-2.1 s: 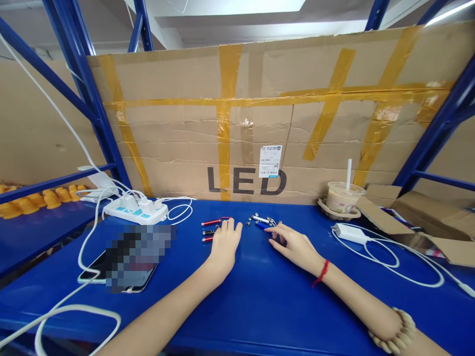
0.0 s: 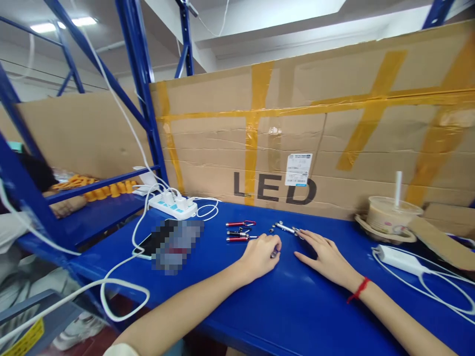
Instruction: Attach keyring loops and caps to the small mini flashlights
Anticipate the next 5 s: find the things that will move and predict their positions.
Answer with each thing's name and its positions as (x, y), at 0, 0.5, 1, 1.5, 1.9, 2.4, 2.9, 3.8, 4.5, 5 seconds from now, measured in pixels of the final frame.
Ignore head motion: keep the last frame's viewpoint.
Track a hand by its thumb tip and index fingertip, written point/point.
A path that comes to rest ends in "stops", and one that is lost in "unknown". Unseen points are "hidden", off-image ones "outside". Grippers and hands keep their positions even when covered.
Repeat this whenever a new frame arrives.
blue mini flashlight: (275, 251) (274, 252) (275, 254) (274, 252) (274, 246) (274, 240) (275, 243) (283, 249) (281, 251) (287, 249)
left hand: (276, 253)/(278, 250) (273, 254)/(277, 255) (274, 255)/(279, 256) (273, 252)/(279, 255) (274, 249)/(277, 254) (276, 245)/(278, 244) (280, 245)/(279, 244) (288, 254)/(285, 253) (287, 253)/(284, 252) (293, 252)/(291, 254)
right hand: (295, 252)/(294, 234) (293, 255)/(290, 238) (294, 250)/(290, 243) (294, 251)/(291, 251) (295, 254)/(293, 254) (298, 256)/(293, 253) (298, 255)/(296, 254) (291, 251)/(289, 253) (291, 251)/(289, 251) (304, 241)/(303, 228)

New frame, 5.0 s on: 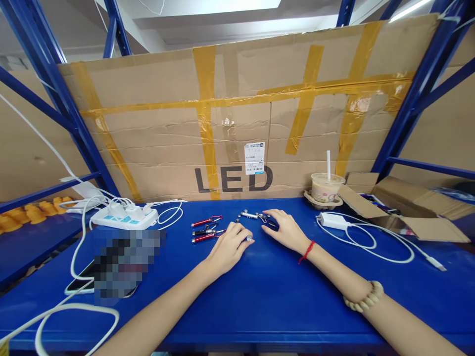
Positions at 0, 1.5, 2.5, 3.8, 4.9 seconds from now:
right hand: (264, 225)/(263, 214) (270, 226)/(265, 221) (263, 223)/(263, 225) (258, 227)/(257, 218) (257, 232)/(255, 215)

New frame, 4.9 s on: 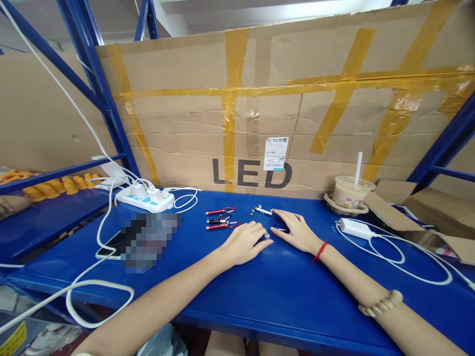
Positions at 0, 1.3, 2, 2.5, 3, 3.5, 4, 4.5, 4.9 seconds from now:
blue mini flashlight: (266, 235) (262, 233) (261, 231) (260, 234) (262, 230) (262, 233) (261, 233) (261, 227) (260, 225)
left hand: (272, 241)/(264, 240) (268, 238)/(259, 238) (267, 236)/(259, 235) (265, 237)/(260, 238) (268, 235)/(261, 237) (268, 237)/(259, 241) (267, 237)/(258, 240) (265, 229)/(262, 234) (265, 226)/(261, 234)
right hand: (272, 227)/(271, 210) (268, 230)/(270, 234) (273, 223)/(269, 224) (266, 235)/(265, 236) (287, 214)/(284, 211) (281, 222)/(276, 215) (285, 223)/(282, 221) (286, 213)/(285, 212) (284, 215)/(282, 210)

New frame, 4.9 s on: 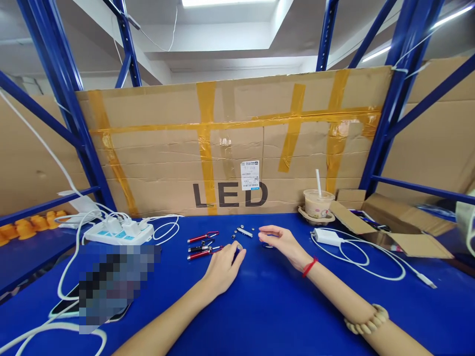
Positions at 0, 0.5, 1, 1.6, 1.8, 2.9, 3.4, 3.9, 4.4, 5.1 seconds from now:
blue mini flashlight: (239, 247) (243, 250) (244, 254) (243, 251) (247, 253) (244, 257) stops
flashlight end cap with keyring loop: hidden (254, 239) (249, 253) (249, 251) (251, 253) (246, 257) (247, 259) (248, 256) (248, 254) (251, 258)
left hand: (243, 248)/(241, 258) (246, 253)/(246, 253) (247, 255)/(251, 257) (248, 255)/(251, 248) (249, 257)/(254, 254) (243, 261)/(247, 255) (245, 263)/(247, 262) (246, 259)/(251, 256) (245, 257)/(253, 252) (247, 258)/(252, 261)
right hand: (259, 235)/(259, 230) (256, 233)/(251, 243) (247, 249)/(249, 255) (249, 248)/(250, 255) (249, 251)/(253, 258) (248, 259)/(251, 263) (246, 261)/(255, 265) (248, 256)/(258, 260) (247, 253)/(258, 259) (252, 260)/(254, 263)

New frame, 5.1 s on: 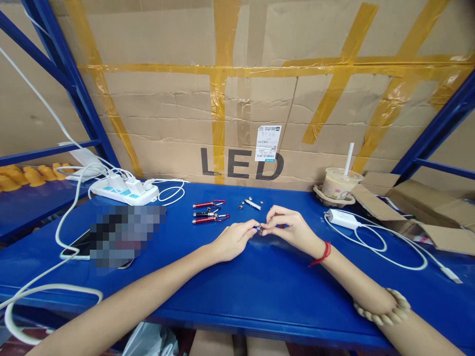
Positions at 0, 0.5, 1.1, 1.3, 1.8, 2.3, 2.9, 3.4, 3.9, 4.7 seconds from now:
left hand: (256, 229)/(261, 233) (256, 236)/(255, 237) (256, 231)/(262, 227) (257, 231)/(266, 226) (256, 226)/(262, 225) (256, 224)/(260, 227) (257, 230)/(261, 231) (256, 229)/(256, 230) (258, 229)/(264, 224) (253, 225)/(257, 221)
right hand: (264, 231)/(264, 235) (260, 236)/(267, 240) (260, 230)/(269, 234) (260, 227)/(270, 232) (262, 224)/(267, 220) (268, 224)/(262, 221) (261, 228)/(267, 234) (260, 228)/(265, 232) (260, 225)/(266, 230) (259, 222)/(262, 226)

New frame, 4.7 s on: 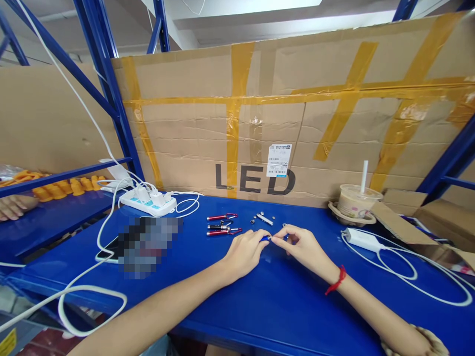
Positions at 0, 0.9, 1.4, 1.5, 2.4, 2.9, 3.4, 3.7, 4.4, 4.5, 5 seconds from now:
blue mini flashlight: (266, 238) (254, 232) (254, 235) (254, 235) (258, 236) (264, 236) (263, 237) (258, 234) (239, 234) (237, 234) (226, 234)
blue carabiner clip: hidden (281, 241) (266, 242) (267, 242) (267, 236) (274, 226) (269, 228) (267, 227) (255, 239) (251, 238) hidden
flashlight end cap with keyring loop: (270, 238) (260, 226) (258, 229) (258, 229) (262, 231) (269, 233) (267, 234) (263, 232) (247, 238) (244, 236) (236, 233)
left hand: (266, 240)/(270, 236) (260, 227)/(264, 232) (265, 236)/(260, 239) (264, 236)/(260, 239) (268, 236)/(260, 242) (269, 237)/(272, 238) (267, 239)/(271, 237) (262, 234)/(265, 232) (242, 236)/(243, 233) (237, 233)/(239, 231) (262, 244)/(264, 242)
right hand: (272, 237)/(275, 242) (289, 242)/(287, 245) (272, 244)/(269, 243) (272, 244)/(266, 237) (270, 241)/(265, 243) (280, 234)/(271, 222) (276, 236)/(265, 223) (272, 236)/(263, 223) (271, 241)/(261, 235) (272, 241)/(262, 235) (267, 241)/(264, 225)

